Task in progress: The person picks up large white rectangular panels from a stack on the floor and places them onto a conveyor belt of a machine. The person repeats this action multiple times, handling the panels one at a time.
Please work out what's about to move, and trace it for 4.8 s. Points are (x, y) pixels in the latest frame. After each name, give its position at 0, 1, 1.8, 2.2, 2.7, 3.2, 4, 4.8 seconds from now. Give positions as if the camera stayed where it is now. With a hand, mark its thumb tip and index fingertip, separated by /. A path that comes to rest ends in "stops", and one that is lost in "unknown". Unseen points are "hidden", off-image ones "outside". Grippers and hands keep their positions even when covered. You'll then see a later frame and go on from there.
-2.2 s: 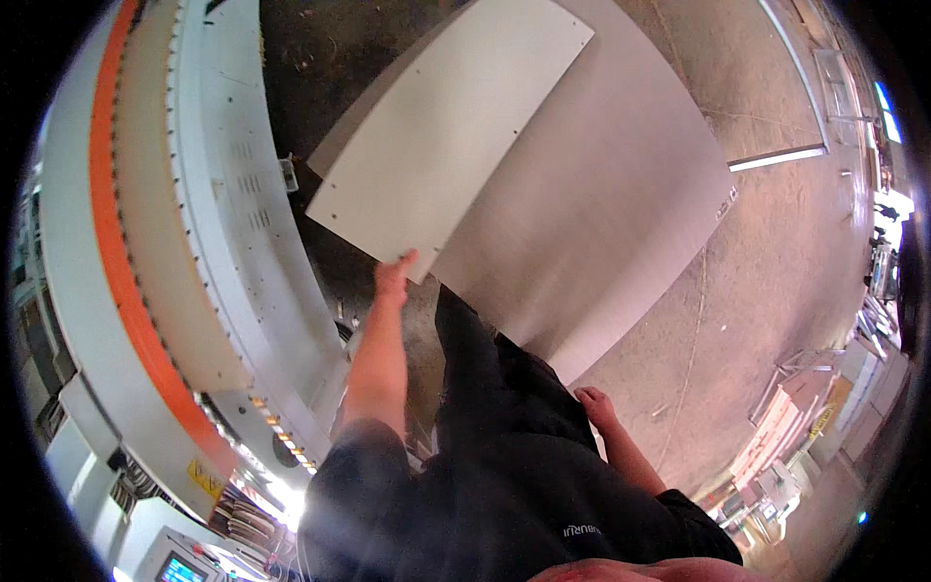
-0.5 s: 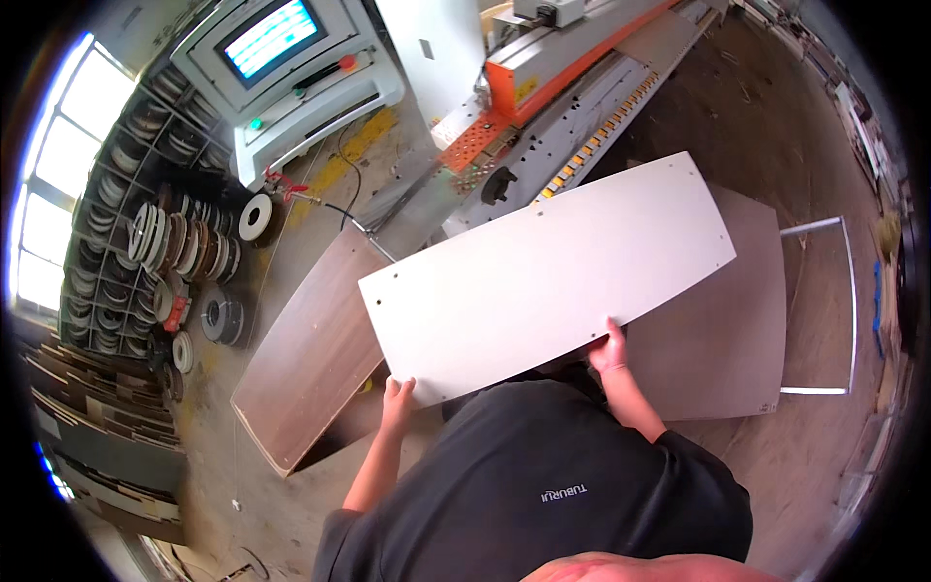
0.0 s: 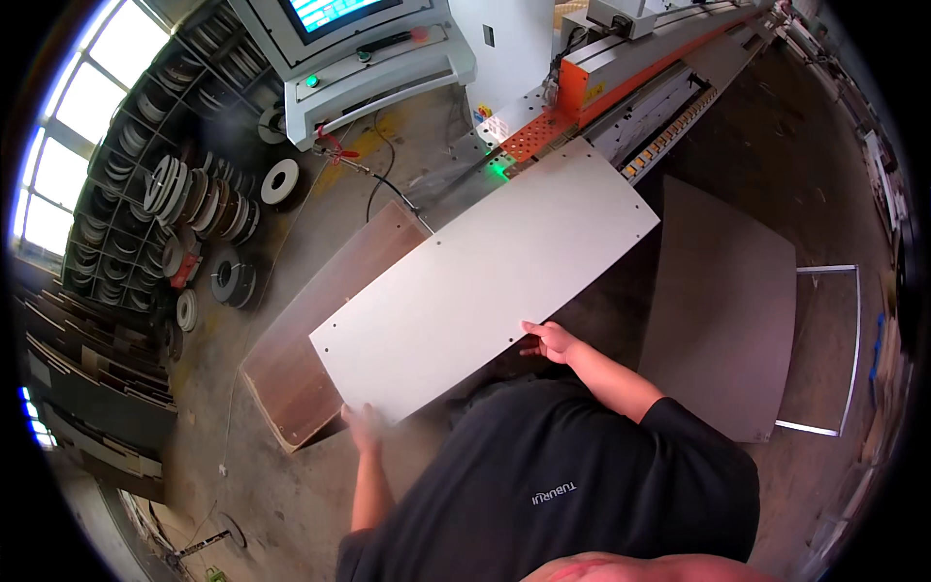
white rectangular panel with drilled holes: (484, 281) (483, 254) (515, 217) (551, 198) (645, 188) (645, 188) hidden hidden
flat cart with brown board top and metal handle: (723, 313) (723, 313) (723, 313) (723, 313) (723, 313) (723, 313) (723, 313) (835, 388)
left hand: (367, 408)/(348, 404) (389, 412)/(363, 393) (451, 359)/(434, 326) (474, 334)/(461, 297) (555, 421)/(561, 413) (607, 458)/(605, 454) (756, 470)/(753, 468) (839, 417)/(833, 410)
right hand: (526, 322)/(519, 331) (554, 250)/(559, 269) (606, 376)/(608, 384) (604, 431)/(603, 436) (608, 491)/(602, 492) (605, 559)/(605, 552) (670, 547)/(669, 543) (790, 526)/(782, 525)

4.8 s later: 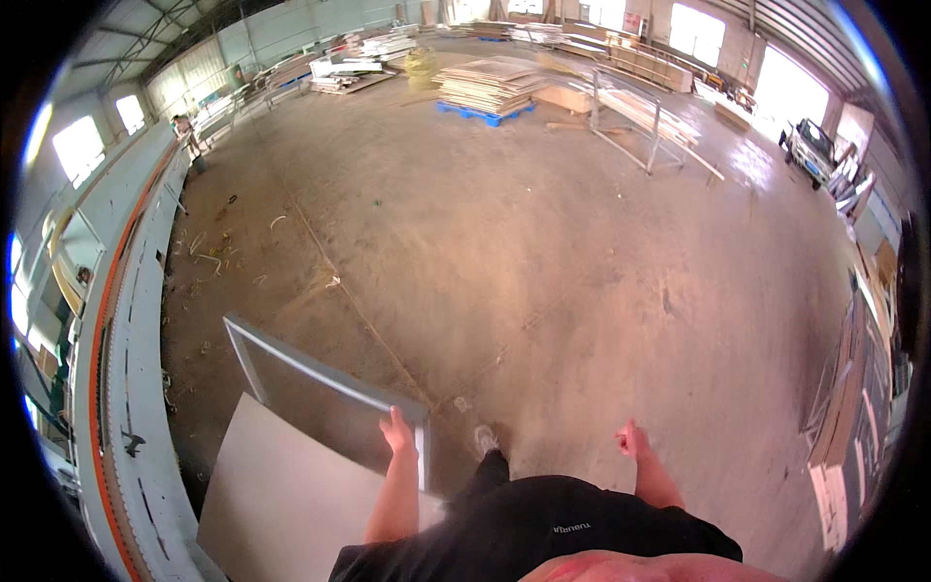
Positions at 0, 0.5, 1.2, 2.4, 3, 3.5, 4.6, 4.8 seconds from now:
flat cart with brown board top and metal handle: (298, 509) (283, 428) (289, 313) (310, 172) (309, 147) (318, 118) (312, 95) (309, 94)
left hand: (397, 410)/(389, 417) (397, 365)/(384, 373) (373, 304)/(371, 314) (358, 176)/(356, 182) (351, 149)/(348, 153) (340, 122)/(340, 126) (331, 99)/(331, 102) (330, 100)/(328, 102)
right hand: (623, 425)/(615, 440) (568, 361)/(571, 367) (489, 201)/(492, 204) (439, 145)/(442, 150) (432, 122)/(434, 126) (415, 112)/(416, 115) (398, 95)/(398, 96) (390, 90)/(390, 91)

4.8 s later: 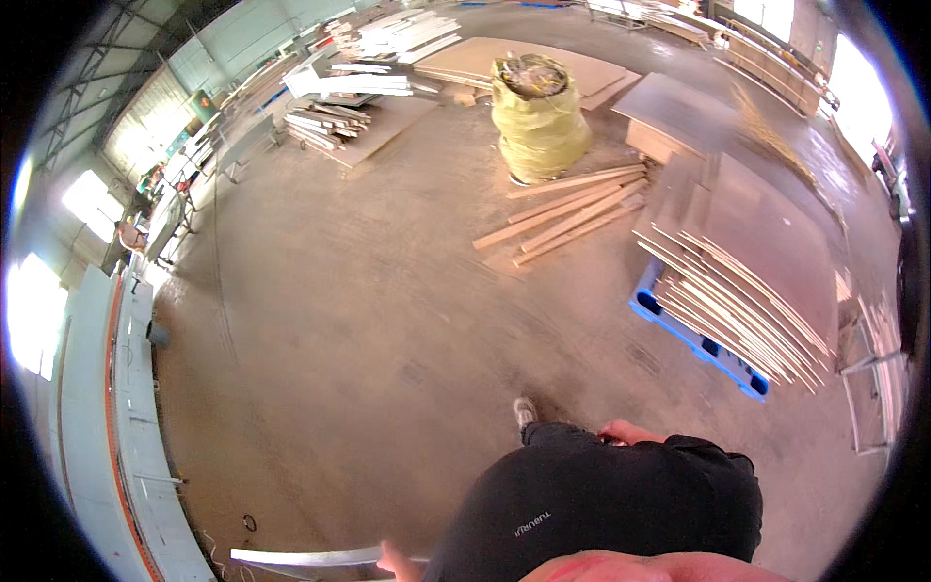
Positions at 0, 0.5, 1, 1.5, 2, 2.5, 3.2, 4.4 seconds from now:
flat cart with brown board top and metal handle: (313, 565) (297, 486) (270, 387) (264, 268) (257, 245) (258, 210) (273, 161) (302, 150)
left hand: (391, 538)/(386, 542) (346, 455)/(352, 459) (333, 375)/(337, 379) (340, 268)/(344, 274) (293, 248)/(292, 257) (280, 216)/(269, 228) (307, 163)/(310, 171) (326, 132)/(331, 133)
right hand: (601, 439)/(599, 438) (491, 267)/(494, 270) (465, 239)/(469, 244) (416, 170)/(419, 172) (379, 155)/(383, 158) (369, 140)/(371, 143) (331, 125)/(333, 127) (285, 146)/(287, 146)

